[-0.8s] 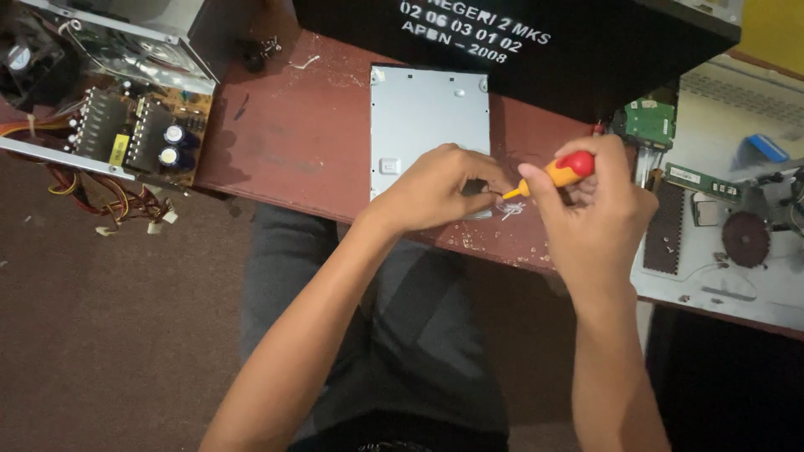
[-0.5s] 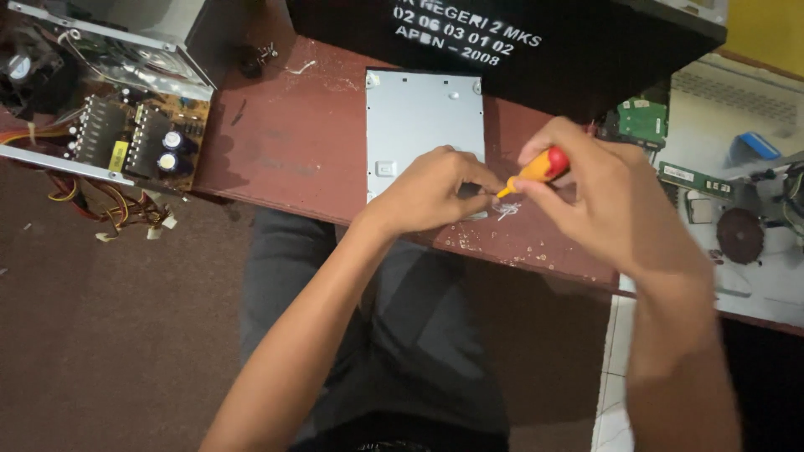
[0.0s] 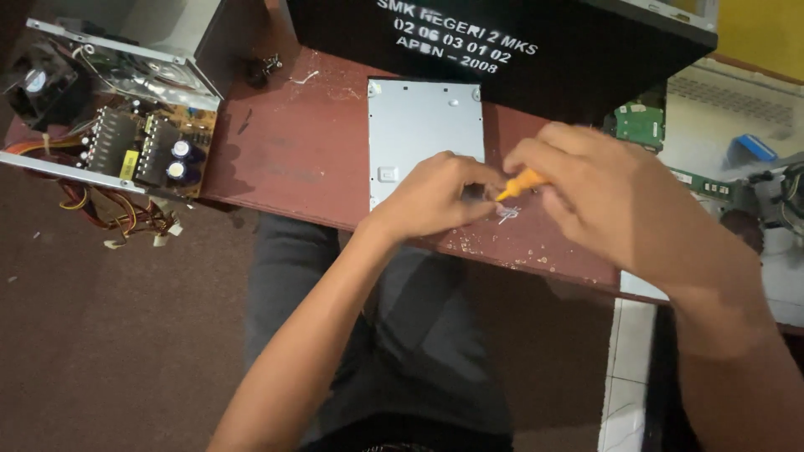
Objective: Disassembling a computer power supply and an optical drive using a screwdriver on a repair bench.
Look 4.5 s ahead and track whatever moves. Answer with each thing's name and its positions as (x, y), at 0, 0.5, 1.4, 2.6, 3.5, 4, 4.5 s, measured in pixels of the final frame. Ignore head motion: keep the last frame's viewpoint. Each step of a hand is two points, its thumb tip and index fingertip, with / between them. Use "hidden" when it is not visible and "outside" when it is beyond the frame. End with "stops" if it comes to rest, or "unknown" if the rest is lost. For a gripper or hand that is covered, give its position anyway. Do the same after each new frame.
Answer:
orange screwdriver with red cap: (523, 183) (510, 162) (692, 336) (622, 304) (373, 185) (350, 205) (370, 181)
left hand: (496, 208)/(499, 206) (503, 208)/(481, 201) (484, 218)/(479, 205) (494, 170)/(506, 157) (358, 212)/(369, 210) (365, 212)/(369, 203) (374, 204)/(374, 201)
right hand: (539, 191)/(520, 180) (521, 185)/(530, 162) (732, 342)/(739, 329) (663, 314)/(652, 296) (359, 185)/(383, 180) (373, 192)/(354, 194) (373, 187)/(377, 177)

